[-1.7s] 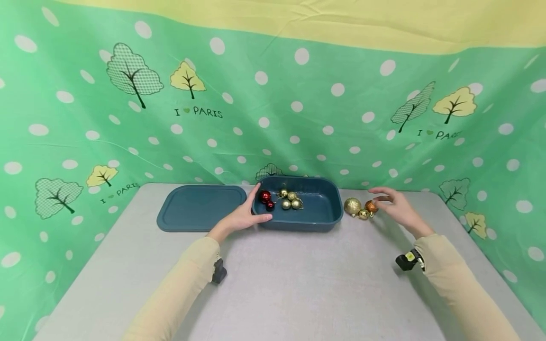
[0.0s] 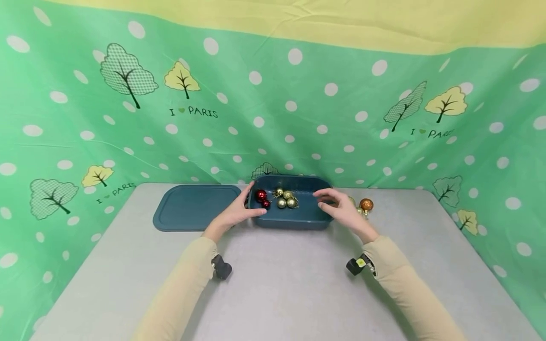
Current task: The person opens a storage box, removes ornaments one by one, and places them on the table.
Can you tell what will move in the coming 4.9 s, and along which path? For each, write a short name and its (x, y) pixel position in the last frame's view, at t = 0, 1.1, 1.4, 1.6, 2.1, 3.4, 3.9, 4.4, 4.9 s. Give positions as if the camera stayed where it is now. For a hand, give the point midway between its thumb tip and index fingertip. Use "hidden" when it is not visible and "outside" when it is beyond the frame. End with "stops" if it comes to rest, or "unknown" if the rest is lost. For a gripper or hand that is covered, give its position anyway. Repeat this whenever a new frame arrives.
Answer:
small matte gold ball ornament: (291, 203) (291, 203) (291, 203) (290, 203) (292, 206) (306, 200) (316, 200) (334, 197) (349, 197)
right hand: (314, 200) (290, 200) (287, 201) (286, 204) (288, 208) (303, 201) (314, 200) (333, 196) (349, 196)

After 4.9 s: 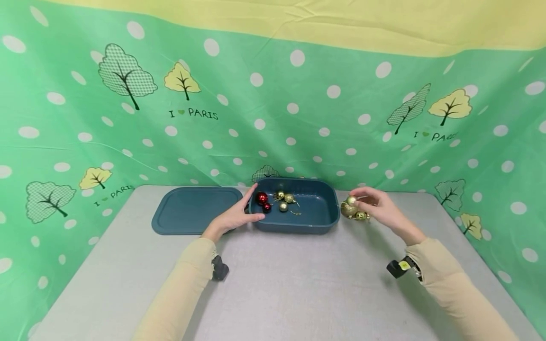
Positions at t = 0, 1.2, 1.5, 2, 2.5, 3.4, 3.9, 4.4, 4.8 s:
small matte gold ball ornament: (352, 201) (375, 212) (376, 215) (376, 216) stops
right hand: (351, 200) (376, 210) (378, 212) (378, 212) (381, 211) (355, 199) (337, 198) (319, 201) (302, 204)

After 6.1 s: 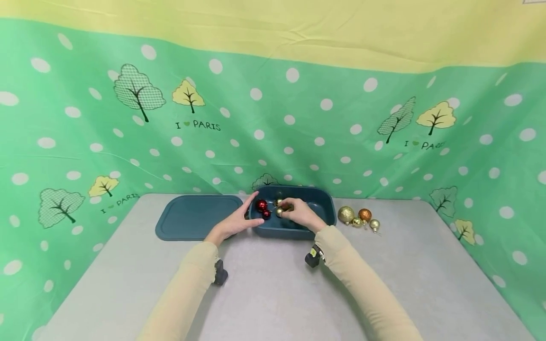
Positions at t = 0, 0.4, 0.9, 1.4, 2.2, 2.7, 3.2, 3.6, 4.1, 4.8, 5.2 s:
small matte gold ball ornament: (280, 212) (280, 213) (278, 213) (279, 203) (291, 204) (307, 203) (322, 201) (334, 204) (343, 212) (346, 223) (346, 227)
right hand: (275, 210) (275, 215) (274, 213) (276, 202) (289, 204) (304, 203) (320, 200) (333, 202) (342, 211) (346, 224) (346, 227)

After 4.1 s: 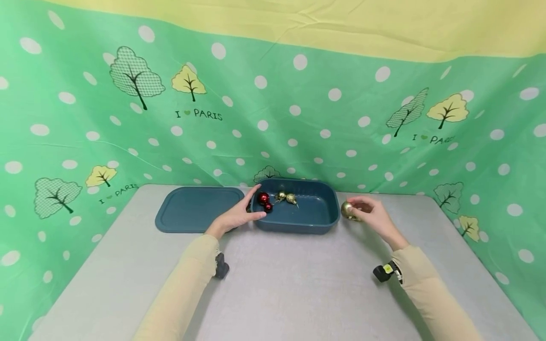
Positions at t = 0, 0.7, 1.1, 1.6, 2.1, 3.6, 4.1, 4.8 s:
small matte gold ball ornament: (347, 207) (350, 219) (349, 223) stops
right hand: (346, 206) (350, 219) (350, 223) (350, 225) (353, 217) (312, 204) (297, 200) (287, 196)

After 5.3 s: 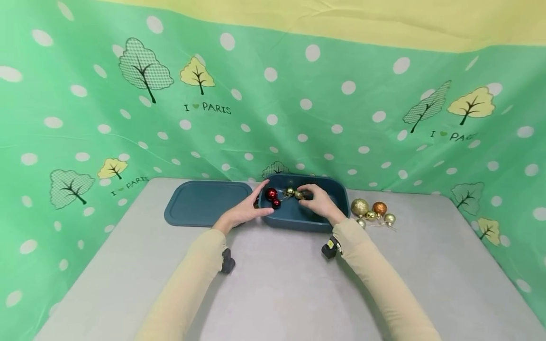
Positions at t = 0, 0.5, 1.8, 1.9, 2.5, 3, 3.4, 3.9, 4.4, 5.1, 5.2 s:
small glittery gold ball ornament: (299, 195) (294, 203) (301, 200) (304, 201) (325, 200) (346, 203) (360, 206) (371, 213) (371, 220) stops
right hand: (294, 196) (293, 205) (300, 202) (303, 203) (324, 202) (347, 204) (361, 208) (373, 216) (373, 222) stops

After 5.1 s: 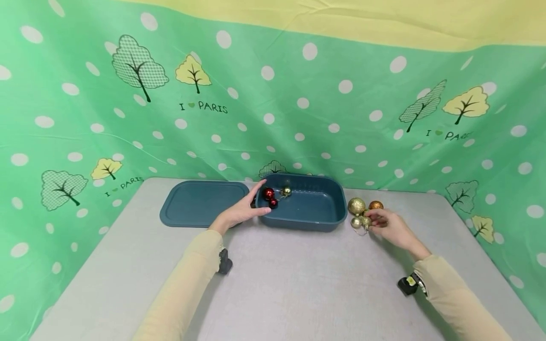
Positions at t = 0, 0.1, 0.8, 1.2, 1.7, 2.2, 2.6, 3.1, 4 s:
right hand: (367, 224) (368, 223) (356, 214) (343, 208) (330, 203) (312, 203) (296, 202) (283, 202) (270, 201)

